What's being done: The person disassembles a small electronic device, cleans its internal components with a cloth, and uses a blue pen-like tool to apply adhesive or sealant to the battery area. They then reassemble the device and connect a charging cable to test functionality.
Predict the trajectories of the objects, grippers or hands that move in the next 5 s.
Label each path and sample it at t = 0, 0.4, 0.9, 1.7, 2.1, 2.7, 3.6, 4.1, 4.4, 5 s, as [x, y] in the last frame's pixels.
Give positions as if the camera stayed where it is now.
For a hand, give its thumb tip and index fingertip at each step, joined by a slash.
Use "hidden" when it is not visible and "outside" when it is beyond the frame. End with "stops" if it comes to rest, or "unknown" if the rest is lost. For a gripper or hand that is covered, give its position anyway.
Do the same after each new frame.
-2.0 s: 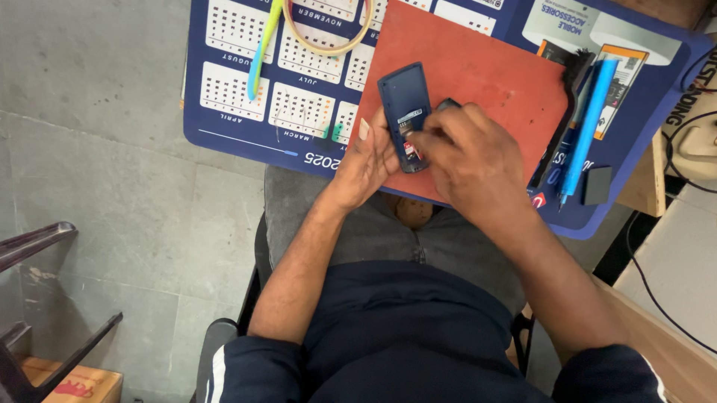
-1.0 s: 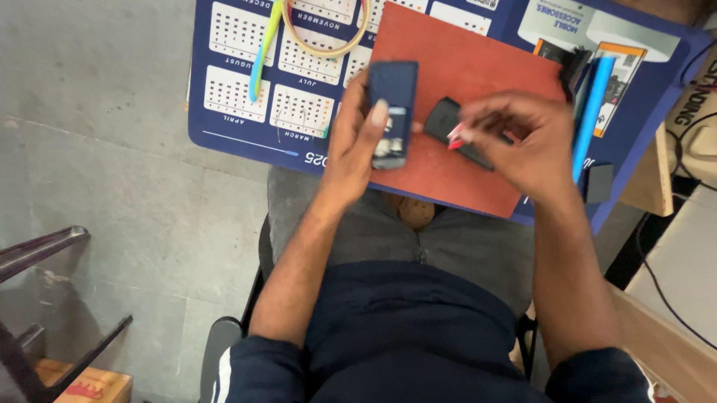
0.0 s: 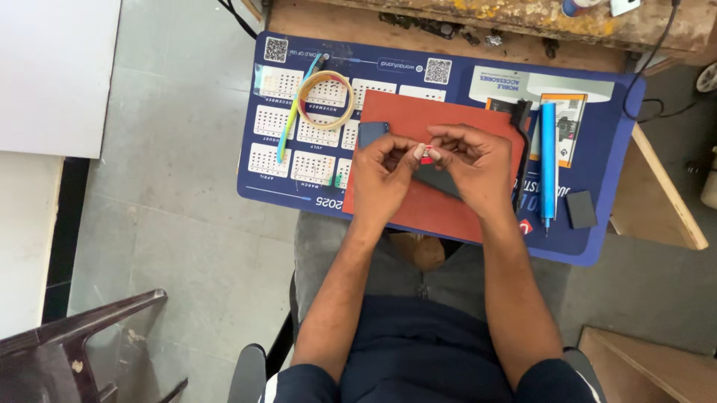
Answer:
dark blue keypad phone: [373, 134] [373, 134] [373, 134] [373, 134] [373, 134] [373, 134] [373, 134] [369, 155] stops
red and white SIM card: [427, 154] [428, 148] [425, 149] [415, 154] [419, 155] [420, 152] [411, 159] [395, 171] [391, 168] [387, 166]
left hand: [419, 147]/[421, 147] [422, 146]/[422, 146] [421, 148]/[414, 151] [407, 152]/[408, 150] [408, 153]/[408, 152] [409, 150]/[408, 150] [387, 208]/[372, 135] [423, 211]/[392, 126] [421, 201]/[395, 125] [419, 195]/[388, 123]
right hand: [430, 151]/[431, 129] [430, 154]/[428, 132] [430, 150]/[426, 146] [421, 159]/[420, 153] [423, 159]/[422, 154] [419, 159]/[421, 155] [429, 164]/[428, 154] [425, 182]/[421, 176] [418, 185]/[417, 179] [413, 186]/[410, 179]

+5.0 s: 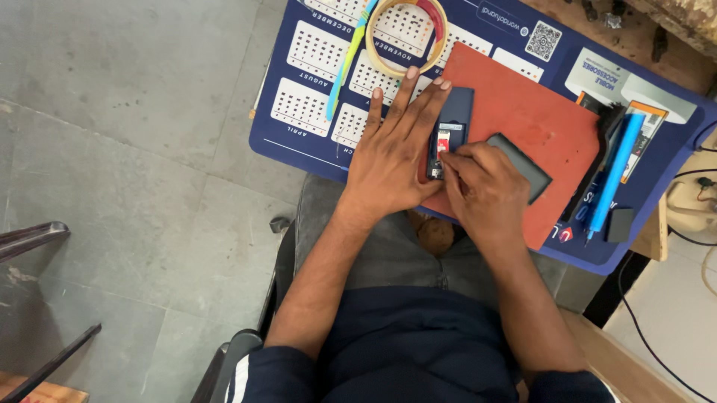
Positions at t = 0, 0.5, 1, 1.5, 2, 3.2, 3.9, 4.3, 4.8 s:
dark blue keypad phone: [450, 132] [451, 133] [450, 130] [452, 134] [489, 160] [490, 167] [491, 168] [489, 163] [479, 150]
dark gray phone back cover: [520, 168] [520, 168] [520, 168] [516, 165] [551, 139] [551, 139] [551, 139] [535, 153] [500, 154]
black phone battery: [618, 224] [618, 224] [618, 224] [611, 221] [605, 218] [469, 179] [465, 181] [468, 173] hidden
left hand: [446, 174]/[442, 83] [451, 183]/[441, 88] [452, 184]/[440, 98] [440, 189]/[435, 99] [447, 212]/[459, 126] [458, 211]/[473, 125] [449, 212]/[471, 125] [463, 215]/[464, 122] [464, 205]/[457, 105]
right hand: [444, 163]/[445, 156] [445, 158]/[449, 152] [446, 133]/[460, 132] [510, 202]/[531, 156] [599, 230]/[619, 191] [475, 180]/[469, 155] [465, 183]/[467, 156] [513, 164]/[542, 138] [459, 188]/[488, 151]

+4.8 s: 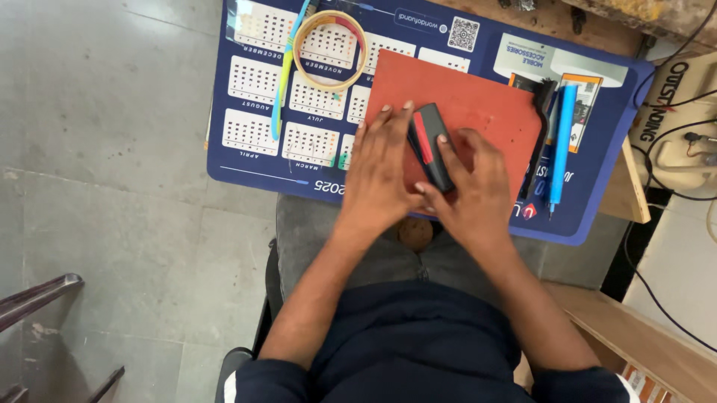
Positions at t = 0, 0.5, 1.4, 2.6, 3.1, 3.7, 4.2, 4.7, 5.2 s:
dark blue keypad phone: [417, 146] [416, 152] hidden hidden hidden [460, 178] [449, 171] [450, 191] [443, 195]
dark gray phone back cover: [434, 147] [433, 149] [443, 153] [432, 152] [432, 148] [467, 169] [455, 162] [459, 179] [462, 183]
red tape strip: [422, 138] [419, 144] [425, 165] hidden [453, 162] hidden hidden [478, 197] [444, 201]
left hand: [435, 199]/[405, 106] [412, 159]/[406, 119] [421, 141]/[411, 132] [408, 176]/[399, 136] [414, 166]/[405, 139] [460, 197]/[454, 166] [443, 188]/[442, 158] [433, 196]/[440, 171] [418, 198]/[422, 180]
right hand: [428, 184]/[447, 144] [427, 184]/[441, 153] [435, 200]/[465, 164] [430, 152]/[433, 120] [422, 188]/[435, 153] [447, 192]/[480, 175] [444, 192]/[470, 173] [458, 201]/[472, 175] [465, 211]/[485, 182]

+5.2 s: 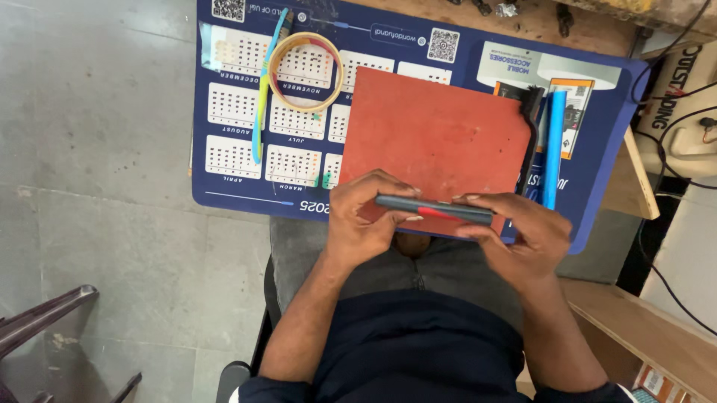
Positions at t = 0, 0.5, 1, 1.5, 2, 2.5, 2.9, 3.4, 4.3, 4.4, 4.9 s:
dark blue keypad phone: [434, 207] [453, 225] [452, 232] [433, 269] [423, 229] [406, 208] [415, 229] [421, 232] [420, 215] stops
dark gray phone back cover: [434, 212] [453, 228] [452, 234] [434, 273] [426, 229] [410, 209] [419, 229] [425, 232] hidden hidden hidden
red tape strip: [435, 213] [433, 235] [432, 256] [430, 277] [430, 226] [422, 220] [423, 226] [481, 201] [462, 212] [459, 209] [452, 210]
left hand: [409, 209]/[412, 193] [438, 225]/[440, 211] [446, 231]/[445, 217] [451, 244]/[474, 241] [413, 196]/[439, 190] [397, 196]/[410, 178] [398, 202]/[429, 193] [411, 208]/[436, 199] [420, 199]/[425, 181] [415, 199]/[426, 181] [434, 200]/[427, 195]
right hand: [456, 222]/[475, 193] [449, 224]/[463, 201] [449, 232]/[466, 226] [461, 253]/[467, 243] [434, 247]/[450, 222] [426, 230]/[435, 226] [436, 231]/[436, 231] [519, 200]/[512, 205] [480, 211]/[493, 195] [476, 209]/[486, 189] [465, 206]/[471, 198]

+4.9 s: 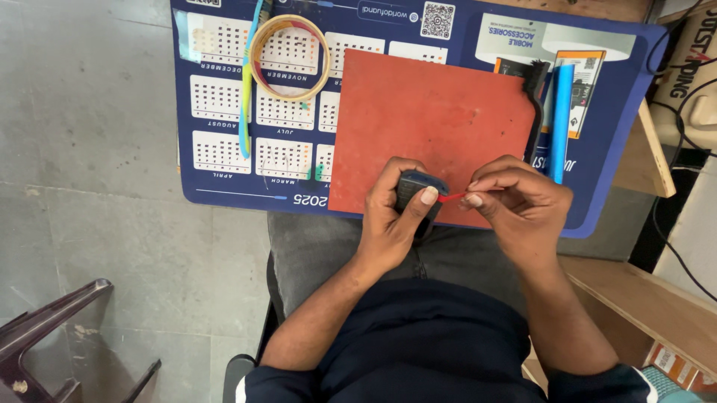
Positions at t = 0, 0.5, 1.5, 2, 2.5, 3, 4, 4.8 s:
dark blue keypad phone: [419, 204] [426, 220] [408, 231] [415, 241] [418, 227] [419, 200] [437, 195] [359, 167]
dark gray phone back cover: hidden hidden [412, 234] [418, 244] [429, 235] hidden hidden hidden
red tape strip: [453, 197] [445, 222] [415, 206] [431, 224] [441, 209] [466, 198] [429, 237] [449, 226]
left hand: [433, 188]/[426, 182] [438, 207]/[437, 203] [399, 183]/[440, 192] [420, 201]/[453, 204] [434, 197]/[440, 192] [403, 211]/[383, 142] [442, 214]/[435, 171] [371, 181]/[358, 145]
right hand: [467, 192]/[473, 184] [451, 201]/[457, 196] [435, 194]/[435, 165] [434, 218]/[434, 193] [479, 177]/[471, 158] [465, 193]/[464, 155] [455, 218]/[444, 201] unknown

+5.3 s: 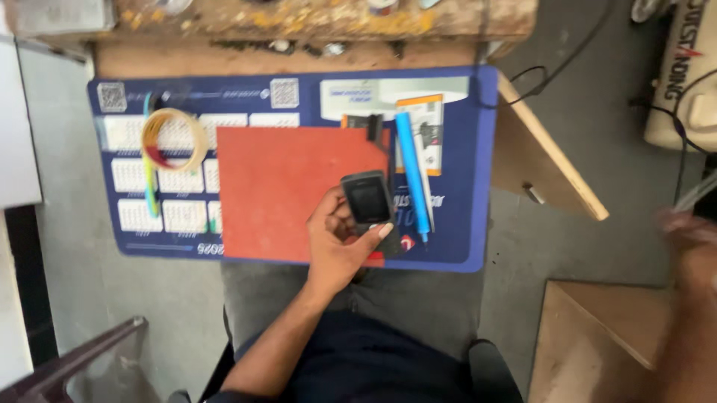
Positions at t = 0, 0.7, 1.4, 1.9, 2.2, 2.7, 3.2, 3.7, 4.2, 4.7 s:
dark blue keypad phone: [373, 213] [405, 222] [481, 203] [479, 205] [471, 204] [447, 201] [446, 204] [471, 214] [474, 234] [468, 235]
red tape strip: [375, 256] [424, 265] [477, 226] [476, 228] [478, 232] [471, 243] [474, 250] [478, 259] [485, 280] [480, 284]
white charging cable: hidden [654, 312] [650, 334] [639, 368] [627, 376] [621, 365] [626, 332] [654, 323] [641, 325] [635, 318]
left hand: [387, 227]/[370, 189] [416, 223]/[399, 190] [474, 189]/[474, 155] [469, 191]/[467, 156] [466, 193]/[454, 155] [456, 199]/[418, 146] [454, 208]/[402, 146] [474, 235]/[453, 168] [475, 220]/[465, 183] [470, 223]/[456, 189]

